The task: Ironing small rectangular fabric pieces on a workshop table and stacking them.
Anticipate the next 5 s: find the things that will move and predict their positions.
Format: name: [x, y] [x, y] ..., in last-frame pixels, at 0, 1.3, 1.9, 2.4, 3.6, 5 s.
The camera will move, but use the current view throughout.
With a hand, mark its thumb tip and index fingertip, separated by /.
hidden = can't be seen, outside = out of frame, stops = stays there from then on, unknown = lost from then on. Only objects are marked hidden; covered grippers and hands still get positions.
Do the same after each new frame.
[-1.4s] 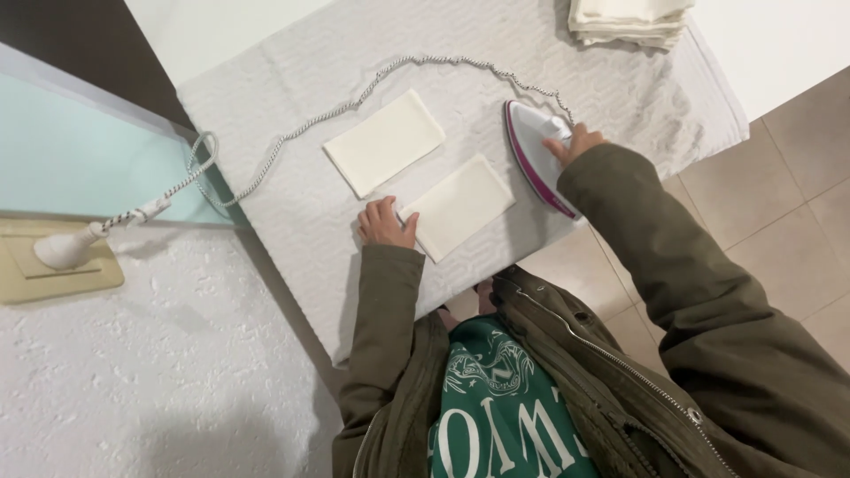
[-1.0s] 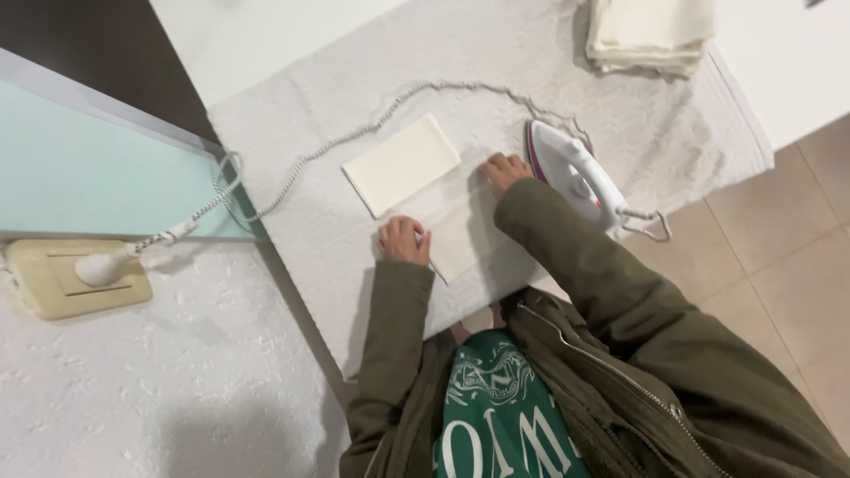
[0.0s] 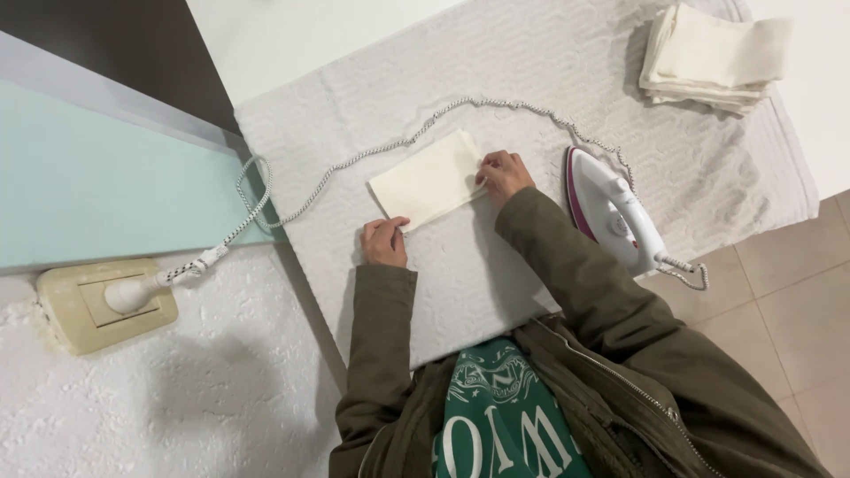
white and magenta iron: [612, 210] [612, 210] [612, 210] [612, 210] [569, 196] [445, 239]
cream fabric rectangle: [428, 182] [420, 161] stops
cream fabric rectangle: [719, 50] [711, 39] [469, 273] [458, 255] [471, 249] [493, 219]
left hand: [398, 233]/[406, 223] [424, 215]/[427, 190] [441, 246]/[431, 243] [428, 242]/[419, 242] [431, 273]/[425, 254] [420, 258]/[400, 230]
right hand: [491, 183]/[479, 182] [660, 48]/[661, 45] [506, 267]/[507, 247] [501, 231]/[490, 206] [570, 182]/[592, 183] [446, 240]/[469, 234]

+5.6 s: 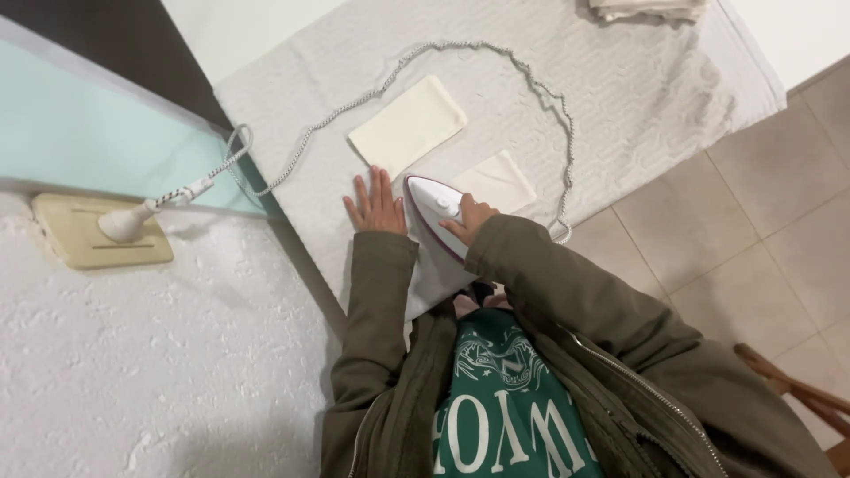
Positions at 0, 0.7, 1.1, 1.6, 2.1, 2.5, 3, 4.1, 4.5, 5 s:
left hand: [400, 199]/[381, 169] [412, 219]/[396, 191] stops

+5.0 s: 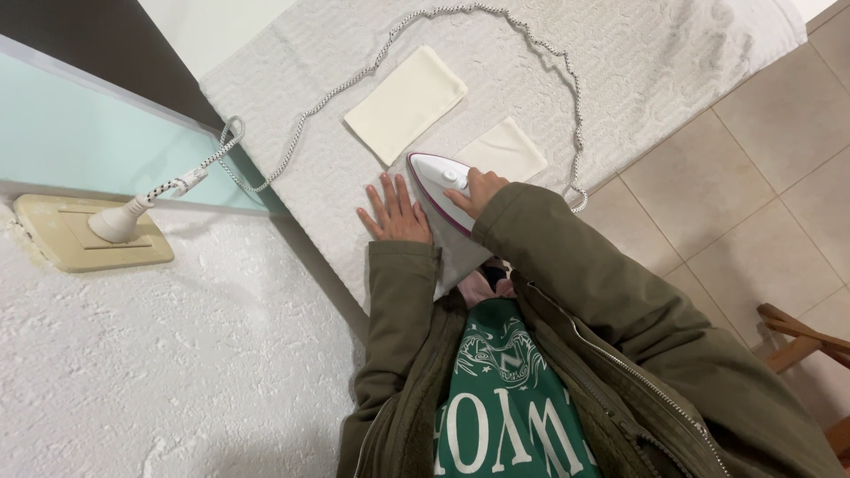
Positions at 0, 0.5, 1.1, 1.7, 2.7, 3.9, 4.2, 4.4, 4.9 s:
white and magenta iron: [445, 189] [445, 189] [446, 188] [446, 189] [444, 189] [547, 137] [539, 149] [507, 154] [503, 152]
left hand: [416, 204]/[397, 176] [416, 204]/[398, 176] [415, 203]/[397, 176] [416, 203]/[397, 176] [414, 203]/[395, 176] [424, 208]/[412, 184] [459, 205]/[441, 175] [476, 189]/[459, 156] [477, 190]/[462, 155]
right hand: [446, 193]/[476, 189] [446, 194]/[476, 190] [447, 193]/[476, 188] [447, 193]/[477, 189] [446, 193]/[477, 190] [548, 128]/[580, 128] [548, 152]/[575, 138] [509, 158]/[537, 154] [506, 153]/[533, 153]

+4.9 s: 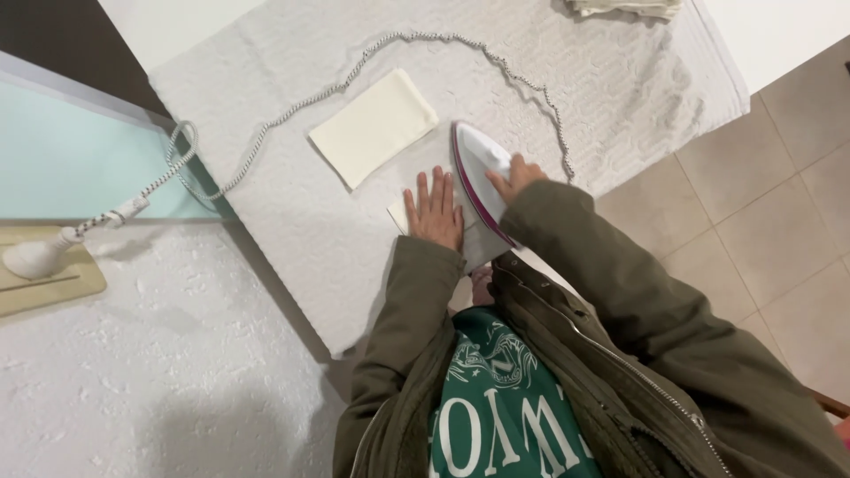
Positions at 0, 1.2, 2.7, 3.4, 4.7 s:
white and magenta iron: [485, 173] [482, 167] [525, 160] [448, 187] [417, 215]
left hand: [458, 208]/[446, 173] [463, 209]/[449, 172] [388, 238]/[366, 214] stops
right hand: [489, 174]/[513, 175] [487, 170]/[513, 172] [526, 162]/[550, 165] [458, 193]/[482, 193] [425, 218]/[450, 206]

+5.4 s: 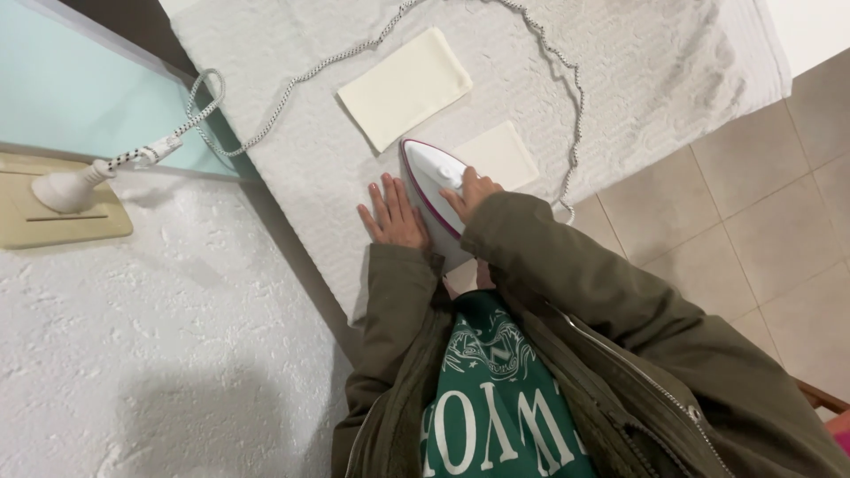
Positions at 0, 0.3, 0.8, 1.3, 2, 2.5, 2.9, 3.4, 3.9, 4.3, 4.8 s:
white and magenta iron: [437, 182] [445, 175] [461, 165] [503, 160] [576, 135] [576, 135] [572, 125] [517, 157] [512, 169] [485, 168] [460, 184]
cream fabric rectangle: [485, 162] [485, 162] [485, 162] [485, 162] [472, 208] [494, 180] [496, 189] stops
left hand: [415, 211]/[395, 181] [415, 210]/[394, 179] [443, 217]/[430, 185] [441, 216]/[425, 185] [430, 198]/[420, 192] [425, 216]/[430, 208] [427, 221]/[424, 202] [430, 222]/[424, 191] [430, 221]/[415, 188] [428, 218]/[414, 186] [422, 218]/[408, 185]
right hand: [447, 196]/[472, 193] [454, 187]/[481, 183] [467, 173]/[495, 172] [507, 160]/[532, 165] [486, 163]/[463, 144] [527, 150]/[515, 153] [581, 131]/[607, 117] [519, 153]/[542, 159] [511, 165]/[535, 170] [490, 173]/[515, 174] [460, 190]/[488, 185]

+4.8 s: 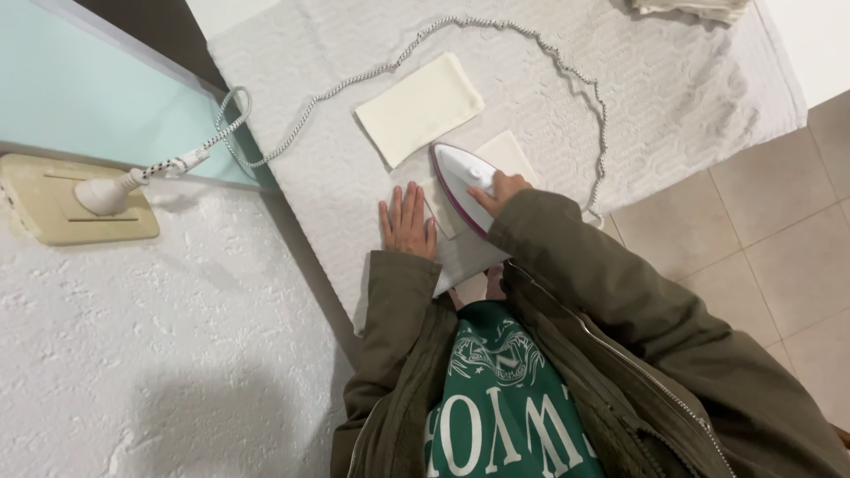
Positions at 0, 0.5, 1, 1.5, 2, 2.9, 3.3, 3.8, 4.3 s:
white and magenta iron: [467, 186] [454, 196] [449, 196] [443, 193] [463, 188] [594, 147] stops
cream fabric rectangle: [497, 159] [497, 159] [497, 159] [497, 159] [497, 159] [452, 195] [413, 173] [419, 139] [396, 142]
left hand: [430, 220]/[418, 187] [421, 221]/[406, 191] [423, 222]/[406, 192] [423, 222]/[406, 192] [426, 221]/[412, 191] [424, 205]/[414, 199] [373, 171]/[370, 165] [376, 143]/[361, 131] [388, 185]/[377, 172]
right hand: [469, 194]/[497, 190] [457, 197]/[479, 193] [451, 198]/[477, 197] [451, 203]/[478, 203] [468, 193]/[495, 195] [481, 173]/[466, 134] [452, 141]/[451, 118] [451, 99]/[462, 83] [706, 13]/[706, 10]

